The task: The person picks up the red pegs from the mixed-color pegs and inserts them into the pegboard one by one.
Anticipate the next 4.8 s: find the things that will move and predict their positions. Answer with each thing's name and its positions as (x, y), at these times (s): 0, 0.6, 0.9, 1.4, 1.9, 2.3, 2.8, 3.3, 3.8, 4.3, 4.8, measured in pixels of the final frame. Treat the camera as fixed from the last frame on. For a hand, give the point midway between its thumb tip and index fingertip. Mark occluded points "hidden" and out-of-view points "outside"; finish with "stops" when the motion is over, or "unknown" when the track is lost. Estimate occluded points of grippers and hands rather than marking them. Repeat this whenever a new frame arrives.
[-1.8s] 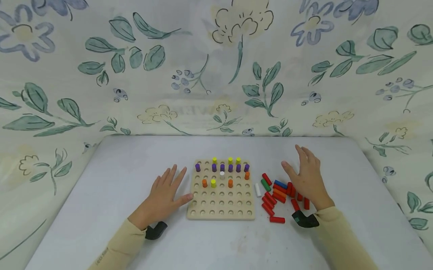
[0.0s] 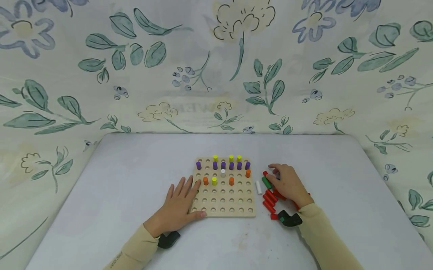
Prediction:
red wooden peg: (266, 174) (266, 175) (266, 175) (269, 172) (271, 170) (271, 170) (270, 170) (266, 170) (262, 174) (258, 179) (254, 184)
right hand: (256, 171) (254, 175) (255, 175) (255, 171) (258, 169) (258, 169) (258, 169) (254, 169) (249, 175) (245, 180) (241, 184)

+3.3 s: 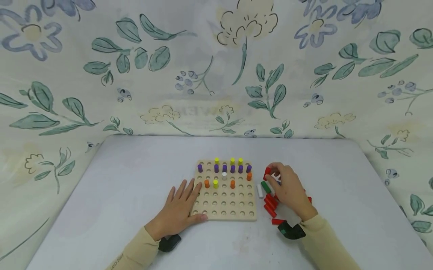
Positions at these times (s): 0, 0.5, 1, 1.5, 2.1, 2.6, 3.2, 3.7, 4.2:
red wooden peg: (267, 173) (263, 177) (260, 182) (255, 186) (252, 190) stops
right hand: (255, 172) (251, 178) (246, 183) (243, 187) (240, 190) (239, 192) stops

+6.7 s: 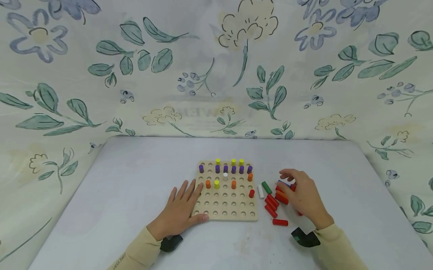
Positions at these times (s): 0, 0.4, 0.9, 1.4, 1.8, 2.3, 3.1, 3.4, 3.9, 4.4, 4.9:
red wooden peg: (292, 190) (292, 190) (292, 190) (292, 190) (292, 190) (293, 189) (294, 186) (295, 184) (297, 181) stops
right hand: (267, 178) (274, 177) (281, 177) (280, 182) (278, 188) (277, 191) (280, 187) (280, 185) (283, 180) stops

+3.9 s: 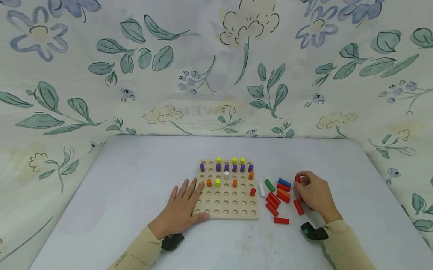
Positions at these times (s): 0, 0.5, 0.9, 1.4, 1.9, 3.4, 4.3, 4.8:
red wooden peg: (298, 179) (298, 178) (296, 177) (294, 178) (291, 179) (274, 187) (263, 195) (259, 197)
right hand: (284, 179) (284, 177) (283, 177) (280, 178) (277, 179) (260, 187) (250, 194) (246, 196)

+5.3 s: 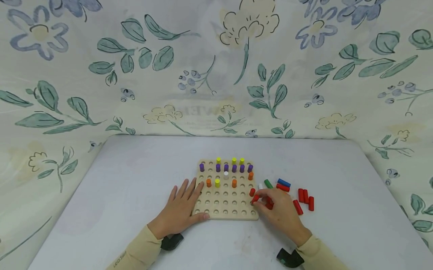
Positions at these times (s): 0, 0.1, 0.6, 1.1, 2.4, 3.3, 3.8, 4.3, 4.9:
right hand: (243, 198) (243, 199) (241, 199) (241, 200) (240, 201) (249, 193) (254, 189) (262, 186) (271, 180)

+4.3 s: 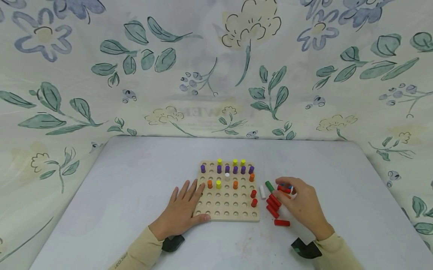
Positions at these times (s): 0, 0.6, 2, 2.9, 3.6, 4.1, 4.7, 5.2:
right hand: (263, 187) (272, 182) (288, 189) (288, 195) (289, 195) (285, 195) (284, 196) (284, 192)

